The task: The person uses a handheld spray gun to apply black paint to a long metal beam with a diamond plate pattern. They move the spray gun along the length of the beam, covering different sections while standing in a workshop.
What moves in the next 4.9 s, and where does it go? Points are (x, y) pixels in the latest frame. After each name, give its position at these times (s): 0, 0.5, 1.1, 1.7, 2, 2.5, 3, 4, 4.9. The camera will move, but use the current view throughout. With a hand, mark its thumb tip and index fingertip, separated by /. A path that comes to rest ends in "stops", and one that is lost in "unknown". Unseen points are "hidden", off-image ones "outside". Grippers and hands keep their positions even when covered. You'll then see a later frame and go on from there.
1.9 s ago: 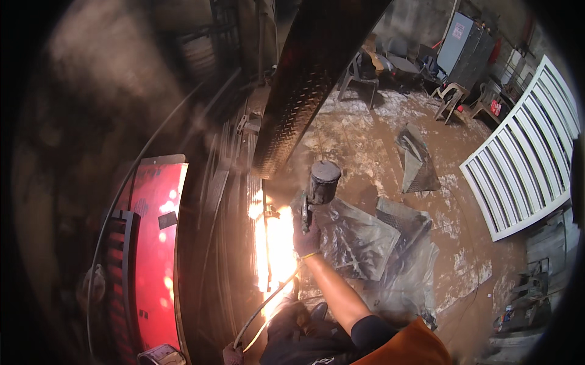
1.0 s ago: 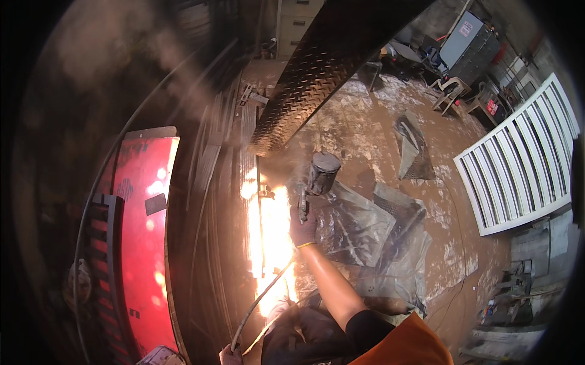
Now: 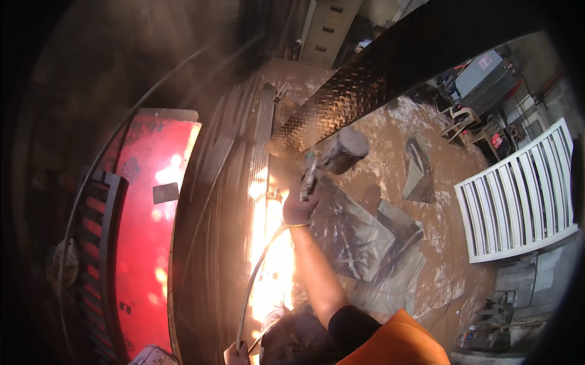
spray gun with black paint cup: (316, 168) (520, 164) hidden hidden hidden hidden hidden hidden hidden
air hose: (251, 281) (314, 261) (373, 248) (407, 237) (394, 192) (423, 237) (435, 242) (440, 189) (430, 131)
left hand: (245, 345)/(244, 344) (257, 304)/(254, 302) (245, 294)/(242, 286) (250, 276)/(250, 266) (253, 276)/(254, 267) (239, 272)/(242, 261) (248, 261)/(249, 249) (268, 228)/(267, 217) (289, 196)/(288, 190)
right hand: (297, 179)/(305, 174) (499, 183)/(479, 172) unknown

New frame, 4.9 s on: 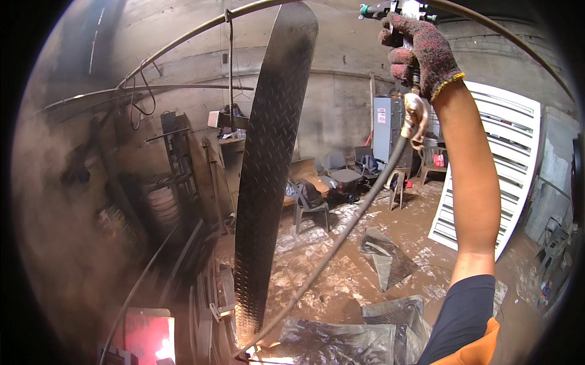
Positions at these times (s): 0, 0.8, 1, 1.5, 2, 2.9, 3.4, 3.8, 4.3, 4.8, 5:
spray gun with black paint cup: (404, 9) (412, 47) (416, 38) (412, 20) (433, 17) (431, 28) (441, 44) (427, 73) (430, 37) (415, 74) (427, 63)
air hose: (333, 252) (390, 257) (381, 250) (395, 282) (389, 303) (339, 282) (342, 279) (379, 288) (361, 239) (390, 242) (360, 233)
left hand: (246, 354)/(246, 350) (275, 351)/(277, 351) (277, 350)/(276, 350) outside outside outside outside outside (309, 353)/(307, 354) (322, 344)/(318, 345) (320, 348)/(318, 348)
right hand: (393, 21)/(384, 26) (411, 55)/(402, 62) (422, 25)/(414, 31) (419, 21)/(412, 28) (426, 28)/(422, 37) (421, 40)/(414, 45) (431, 55)/(423, 57) (423, 81)/(417, 87) (423, 43)/(419, 45) (414, 79)/(409, 82) (423, 68)/(418, 69)

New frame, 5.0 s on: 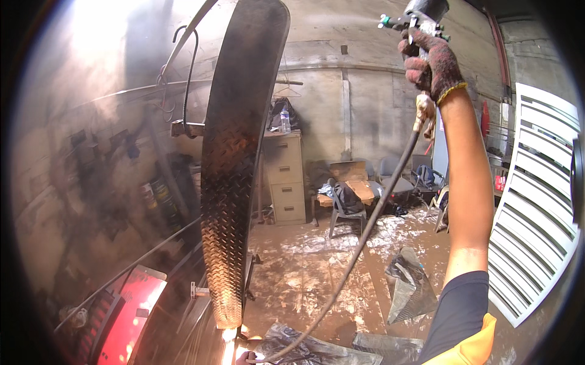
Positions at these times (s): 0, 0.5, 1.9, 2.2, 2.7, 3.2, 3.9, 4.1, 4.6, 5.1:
spray gun with black paint cup: (419, 23) (401, 72) (381, 231) (368, 204) (337, 173) (288, 168) (243, 186) (235, 194) (223, 203) (217, 175)
air hose: (355, 259) (375, 296) outside (341, 340) (334, 305) (314, 273) (304, 260) (291, 265) (275, 249) (267, 250)
left hand: (253, 356)/(253, 356) outside outside outside (287, 362)/outside (290, 326)/(285, 328) (344, 277)/(349, 281) (356, 266)/(359, 269) (330, 246)/(332, 248) (324, 228)/(325, 228)
right hand: (412, 31)/(405, 36) (398, 85)/(391, 90) (385, 242)/(371, 250) (374, 217)/(364, 217) (342, 185)/(333, 181) (294, 178)/(286, 174) (253, 190)/(246, 190) (246, 197)/(237, 196) (234, 205)/(230, 208) (226, 181)/(225, 183)

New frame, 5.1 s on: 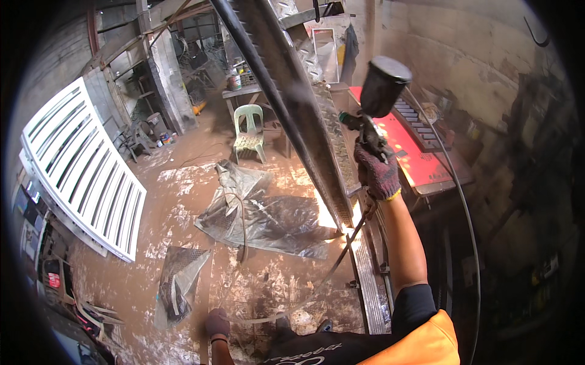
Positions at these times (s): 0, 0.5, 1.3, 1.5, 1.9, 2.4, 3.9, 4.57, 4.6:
spray gun with black paint cup: (369, 126) (356, 139) (411, 58) (382, 81) (423, 3) (355, 62) (267, 42) outside outside
air hose: (320, 287) (341, 306) (353, 265) (357, 284) (338, 238) (366, 272) (343, 290) (320, 218) (320, 220)
left hand: (223, 313)/(223, 316) (232, 306)/(231, 308) (233, 297)/(233, 300) (237, 295)/(235, 298) (241, 290)/(239, 295) (247, 289)/(247, 292) (228, 267)/(228, 268) stops
right hand: (358, 148)/(357, 148) (355, 162)/(354, 161) (404, 85)/(394, 90) (385, 100)/(382, 105) (413, 30)/(398, 23) (360, 80)/(356, 79) (264, 59)/(273, 56) outside outside

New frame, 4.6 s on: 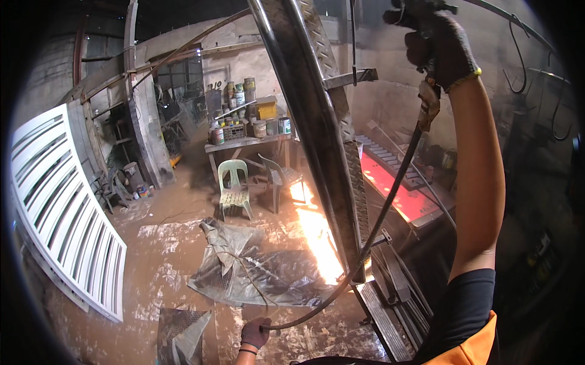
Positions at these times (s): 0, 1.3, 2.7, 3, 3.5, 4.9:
spray gun with black paint cup: (420, 9) (440, 7) (401, 194) (423, 162) (407, 224) (413, 173)
air hose: (356, 263) (373, 258) (387, 333) (345, 308) (377, 346) (381, 318)
left hand: (270, 323)/(268, 323) (283, 330)/(277, 331) (263, 363)/(262, 363) outside outside outside
right hand: (414, 5)/(401, 8) (441, 15)/(429, 17) (402, 215)/(401, 211) (416, 188)/(415, 175) (408, 239)/(406, 227) (411, 195)/(409, 183)

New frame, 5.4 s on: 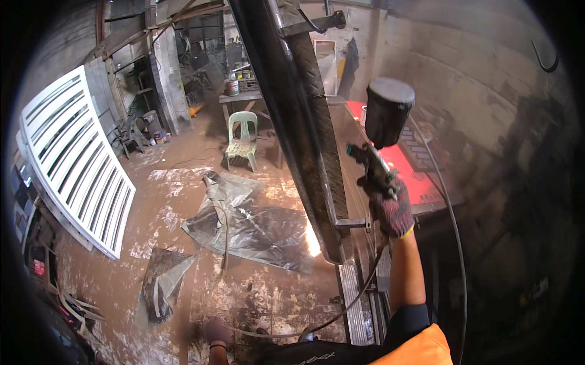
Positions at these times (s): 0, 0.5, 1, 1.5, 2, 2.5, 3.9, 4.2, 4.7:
spray gun with black paint cup: (375, 157) (375, 193) (372, 164) (375, 107) (359, 63) (296, 41) outside (302, 192) (351, 88)
air hose: (335, 319) (312, 335) (316, 325) (311, 317) (287, 304) (225, 287) (189, 227) (228, 284) (232, 289)
left hand: (223, 326)/(222, 326) (251, 335)/(248, 335) (246, 347)/(243, 348) unknown
right hand: (367, 185)/(366, 173) (364, 226)/(361, 219) (361, 197)/(361, 183) (361, 150)/(363, 130) (348, 102)/(341, 96) (294, 63)/(305, 75) (249, 15)/(262, 32) (297, 222)/(297, 187) (333, 134)/(326, 119)

